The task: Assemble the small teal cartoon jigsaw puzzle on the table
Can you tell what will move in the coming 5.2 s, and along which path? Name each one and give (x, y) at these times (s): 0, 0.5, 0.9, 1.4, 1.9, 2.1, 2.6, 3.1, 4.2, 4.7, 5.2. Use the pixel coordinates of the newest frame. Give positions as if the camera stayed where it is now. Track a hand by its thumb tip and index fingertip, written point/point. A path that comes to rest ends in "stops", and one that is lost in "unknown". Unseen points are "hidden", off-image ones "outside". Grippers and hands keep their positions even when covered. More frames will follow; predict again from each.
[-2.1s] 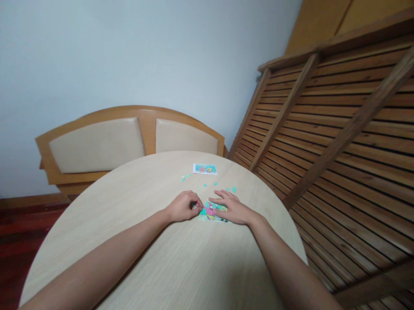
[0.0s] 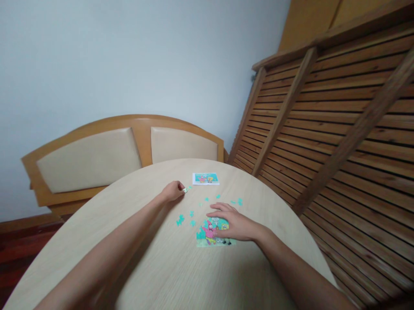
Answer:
pale jigsaw piece: (184, 190) (188, 191) (187, 190) (190, 193) (196, 232) (196, 232) (194, 232) (194, 236) (192, 237) (195, 242) (201, 246)
left hand: (182, 193)/(182, 191) (187, 192)/(186, 191) (189, 190)/(187, 188) (187, 192)/(189, 191) (196, 231)/(190, 234) (196, 232)/(195, 232) (193, 232)/(194, 234) (191, 233)/(195, 234) (189, 232)/(192, 235) (192, 237)/(194, 241) (195, 238)/(197, 242)

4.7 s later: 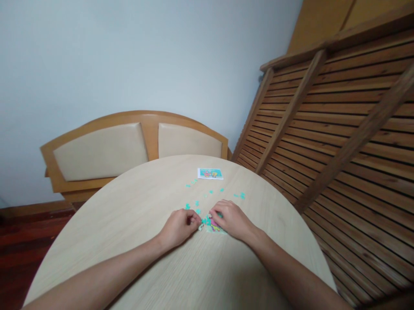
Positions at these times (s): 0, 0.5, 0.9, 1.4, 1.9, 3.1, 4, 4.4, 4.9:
partly assembled cartoon jigsaw puzzle: (213, 226) (213, 226) (213, 226) (213, 226) (213, 226) (213, 226) (213, 226) (224, 223) (212, 212)
pale green jigsaw piece: hidden hidden hidden hidden hidden hidden hidden (236, 203) (240, 210)
left hand: (198, 222)/(200, 226) (202, 223)/(203, 227) (203, 233)/(204, 225) (202, 231)/(202, 225) (202, 226)/(203, 222) (202, 220)/(201, 225) (205, 229)/(205, 230) (209, 252)/(221, 241) (204, 232)/(208, 229)
right hand: (211, 211)/(213, 218) (239, 199)/(239, 204) (239, 207)/(238, 210) (216, 226)/(211, 214) (217, 227)/(212, 215) (217, 229)/(211, 216) (216, 229)/(210, 216) (236, 204)/(233, 204) (241, 210)/(240, 210)

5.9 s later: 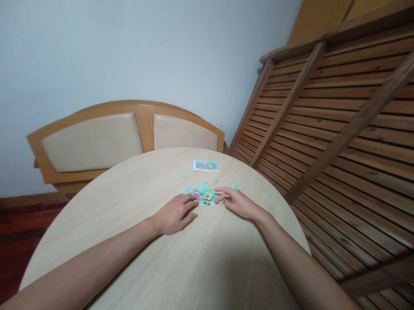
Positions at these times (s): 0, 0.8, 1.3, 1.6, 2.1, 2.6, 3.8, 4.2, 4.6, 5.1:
partly assembled cartoon jigsaw puzzle: (203, 195) (203, 195) (203, 195) (203, 195) (205, 197) (205, 218) (201, 206) (207, 213) (213, 219) (215, 221)
pale green jigsaw piece: (221, 202) (217, 203) (215, 203) (215, 203) (216, 204) (222, 221) hidden hidden hidden hidden
teal jigsaw piece: (184, 177) (184, 177) (184, 177) (184, 177) (184, 177) (184, 177) (180, 174) (185, 177) (197, 197) (202, 206)
left hand: (197, 215)/(201, 206) (196, 215)/(201, 206) (196, 215)/(201, 206) (196, 215)/(201, 206) (196, 215)/(202, 208) (189, 205)/(189, 207) (190, 220)/(196, 221) unknown
right hand: (226, 202)/(213, 191) (215, 199)/(210, 189) (215, 204)/(211, 202) (215, 205)/(214, 207) (217, 201)/(215, 203) (233, 191)/(232, 186) (183, 176)/(181, 176) (188, 179)/(185, 177) (198, 194)/(196, 194) (202, 204)/(201, 204)

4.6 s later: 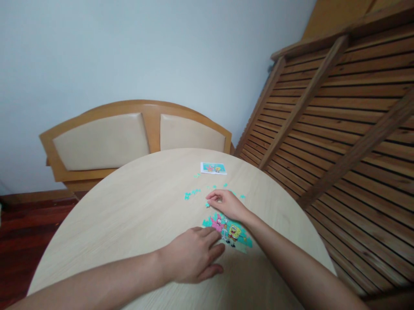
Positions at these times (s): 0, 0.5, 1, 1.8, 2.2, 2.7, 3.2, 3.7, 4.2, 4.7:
partly assembled cartoon jigsaw puzzle: (226, 230) (228, 232) (228, 232) (228, 230) (224, 229) (223, 226) (217, 223) (223, 225) (224, 224) (226, 226)
teal jigsaw piece: (208, 204) (213, 214) (212, 214) (213, 214) hidden hidden hidden hidden hidden hidden
teal jigsaw piece: hidden hidden hidden hidden hidden hidden (199, 174) (204, 192) (206, 198) (207, 206)
left hand: (224, 272)/(221, 253) (224, 274)/(223, 253) (224, 274)/(223, 253) (222, 273)/(220, 253) (222, 272)/(221, 252) (222, 267)/(219, 250) (221, 260)/(217, 243) (222, 269)/(221, 249) (223, 269)/(222, 251) (223, 268)/(224, 250)
right hand: (208, 201)/(206, 200) (213, 212)/(211, 212) (213, 212)/(212, 212) (209, 203)/(207, 204) (195, 192)/(194, 190) (201, 189)/(199, 187) (201, 176)/(199, 175) (205, 190)/(210, 192) (208, 198)/(205, 196) (210, 209)/(206, 204)

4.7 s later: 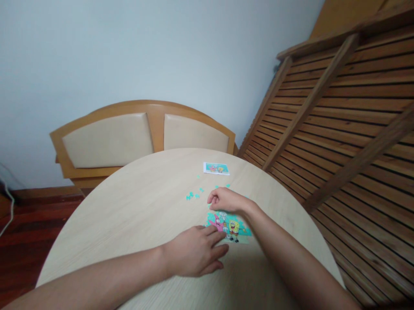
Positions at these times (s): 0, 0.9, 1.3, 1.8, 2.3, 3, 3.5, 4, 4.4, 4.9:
teal jigsaw piece: hidden hidden (235, 192) (234, 193) (232, 192) (230, 192) (208, 204) (206, 207) stops
right hand: (212, 210)/(208, 204) (209, 212)/(208, 209) (229, 188)/(228, 189) (235, 191)/(236, 191) (233, 196)/(232, 193) (230, 196)/(230, 193) (209, 207)/(207, 203) (206, 209)/(205, 206) (208, 209)/(207, 208) (209, 208)/(207, 208)

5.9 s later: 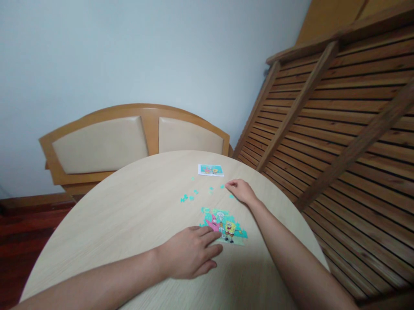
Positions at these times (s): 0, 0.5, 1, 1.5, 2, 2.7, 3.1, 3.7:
light teal jigsaw piece: (193, 178) (193, 178) (193, 178) (191, 178) (202, 188) (212, 205) stops
right hand: (227, 186)/(227, 186) (214, 190)/(212, 187) (208, 189)/(207, 189) (192, 180)/(194, 180) (203, 189)/(202, 187) (215, 206)/(208, 204) (214, 210)/(207, 207) (214, 211)/(208, 207)

